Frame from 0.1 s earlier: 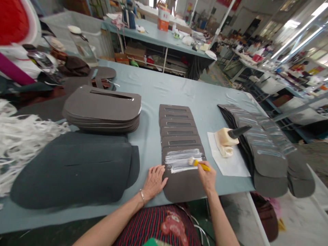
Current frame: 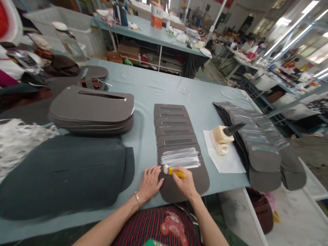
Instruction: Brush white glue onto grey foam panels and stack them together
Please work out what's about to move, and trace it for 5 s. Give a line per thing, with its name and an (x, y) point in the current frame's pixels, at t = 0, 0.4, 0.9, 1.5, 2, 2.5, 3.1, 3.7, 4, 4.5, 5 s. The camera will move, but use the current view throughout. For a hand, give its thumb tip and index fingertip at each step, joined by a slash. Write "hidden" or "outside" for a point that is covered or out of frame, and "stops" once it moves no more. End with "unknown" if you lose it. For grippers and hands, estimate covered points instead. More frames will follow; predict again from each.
yellow-handled glue brush: (174, 172) (206, 166) (180, 147) (174, 141) (197, 138) (173, 138) (203, 141) (208, 145) (247, 157) (239, 153) (193, 134)
left hand: (162, 178)/(163, 171) (163, 178)/(163, 171) (165, 157)/(165, 153) (164, 150)/(165, 147) (164, 150)/(165, 147) (163, 151)/(164, 147) (164, 150)/(165, 147) (165, 151)/(166, 147) (160, 145)/(157, 148) (156, 146)/(156, 152) (161, 139)/(160, 136)
right hand: (182, 171)/(180, 170) (207, 167)/(206, 167) (181, 148)/(180, 147) (178, 141)/(176, 141) (197, 137)/(196, 139) (175, 138)/(173, 139) (200, 139)/(199, 140) (211, 144)/(210, 145) (245, 155)/(242, 156) (239, 152)/(238, 152) (195, 134)/(194, 134)

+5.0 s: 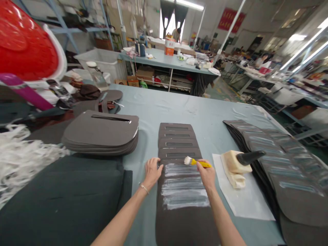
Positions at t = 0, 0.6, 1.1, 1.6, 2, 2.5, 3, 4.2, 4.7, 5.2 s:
yellow-handled glue brush: (197, 163) (199, 152) (198, 154) (173, 158) (203, 157) (195, 160) (172, 156) (206, 161) (177, 169) (206, 170)
left hand: (161, 165)/(160, 161) (162, 164)/(162, 160) (162, 163)/(162, 159) (164, 171)/(167, 167) (164, 171)/(166, 167) (163, 172)/(166, 167) (163, 172)/(166, 168) (161, 174)/(164, 171) (162, 181)/(166, 177) (161, 180)/(165, 176)
right hand: (199, 163)/(199, 162) (196, 151)/(196, 151) (201, 152)/(200, 153) (177, 158)/(176, 157) (202, 156)/(201, 157) (196, 160)/(195, 159) (172, 155)/(171, 154) (207, 161)/(207, 160) (178, 169)/(177, 168) (206, 169)/(206, 169)

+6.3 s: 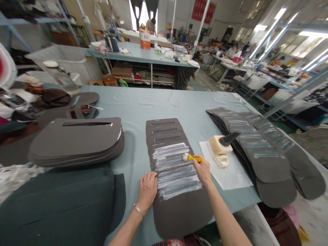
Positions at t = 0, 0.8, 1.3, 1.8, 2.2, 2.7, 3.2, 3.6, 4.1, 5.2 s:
yellow-handled glue brush: (193, 158) (175, 146) (167, 138) (184, 134) (214, 150) (237, 164) (232, 166) (168, 137) (181, 132) (162, 126)
left hand: (155, 180)/(159, 175) (154, 158)/(156, 156) (152, 149)/(153, 146) (151, 148)/(154, 145) (147, 148)/(145, 151) (144, 155)/(143, 161) (147, 150)/(146, 151) (151, 146)/(152, 143) (151, 146)/(151, 142) (147, 136)/(151, 135)
right hand: (195, 158)/(194, 158) (176, 146)/(175, 146) (168, 138)/(168, 137) (187, 133)/(186, 133) (215, 149)/(215, 150) (237, 163)/(237, 163) (231, 164)/(231, 164) (169, 136)/(169, 137) (181, 131)/(181, 132) (164, 125)/(163, 126)

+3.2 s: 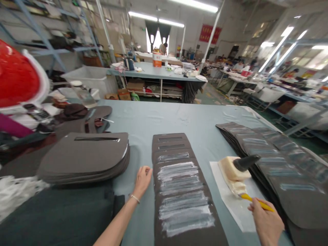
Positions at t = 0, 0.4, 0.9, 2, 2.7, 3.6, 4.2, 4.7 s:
yellow-handled glue brush: (255, 201) (175, 157) (190, 151) (169, 143) (187, 142) (181, 148) (177, 153) (195, 154)
left hand: (152, 169)/(151, 170) (157, 165)/(157, 161) (156, 164)/(156, 161) (153, 152)/(157, 151) (153, 152)/(157, 151) (153, 160)/(156, 158) (154, 165)/(157, 162) (156, 169)/(159, 165)
right hand: (253, 198)/(252, 198) (176, 157)/(176, 156) (189, 150)/(189, 150) (171, 141)/(171, 142) (188, 140)/(188, 141) unknown

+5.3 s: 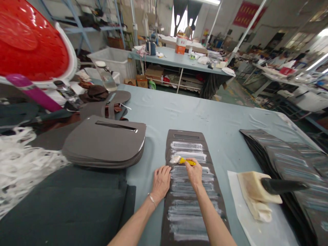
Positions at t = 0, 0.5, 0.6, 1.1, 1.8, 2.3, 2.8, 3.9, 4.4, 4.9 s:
yellow-handled glue brush: (184, 161) (219, 164) (216, 163) (213, 161) (187, 149) (208, 152) (181, 143) hidden (302, 240) (248, 187)
left hand: (170, 175)/(173, 168) (171, 175)/(173, 169) (171, 175)/(174, 169) (171, 164)/(174, 162) (170, 157)/(175, 153) (171, 157)/(175, 153) (170, 148)/(174, 147) (159, 161)/(155, 168) (161, 169)/(157, 170) (163, 151)/(163, 151)
right hand: (185, 161)/(184, 160) (218, 164)/(216, 164) (219, 164)/(217, 164) (214, 161)/(212, 161) (191, 149)/(190, 148) (212, 151)/(211, 151) (184, 143)/(183, 142) unknown

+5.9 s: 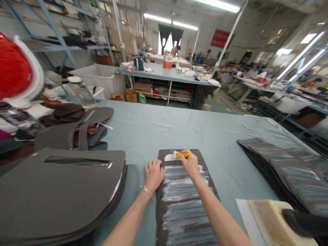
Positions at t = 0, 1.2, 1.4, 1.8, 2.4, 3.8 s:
yellow-handled glue brush: (181, 155) (172, 147) (191, 149) (175, 148) (194, 147) (204, 159)
left hand: (162, 168)/(164, 164) (162, 161)/(164, 158) (163, 161)/(165, 157) (164, 162)/(165, 158) (163, 162)/(165, 157) (161, 172)/(164, 167)
right hand: (186, 155)/(184, 155) (176, 146)/(175, 145) (194, 147)/(192, 146) (179, 147)/(178, 147) (191, 146)/(190, 147) (204, 157)/(203, 158)

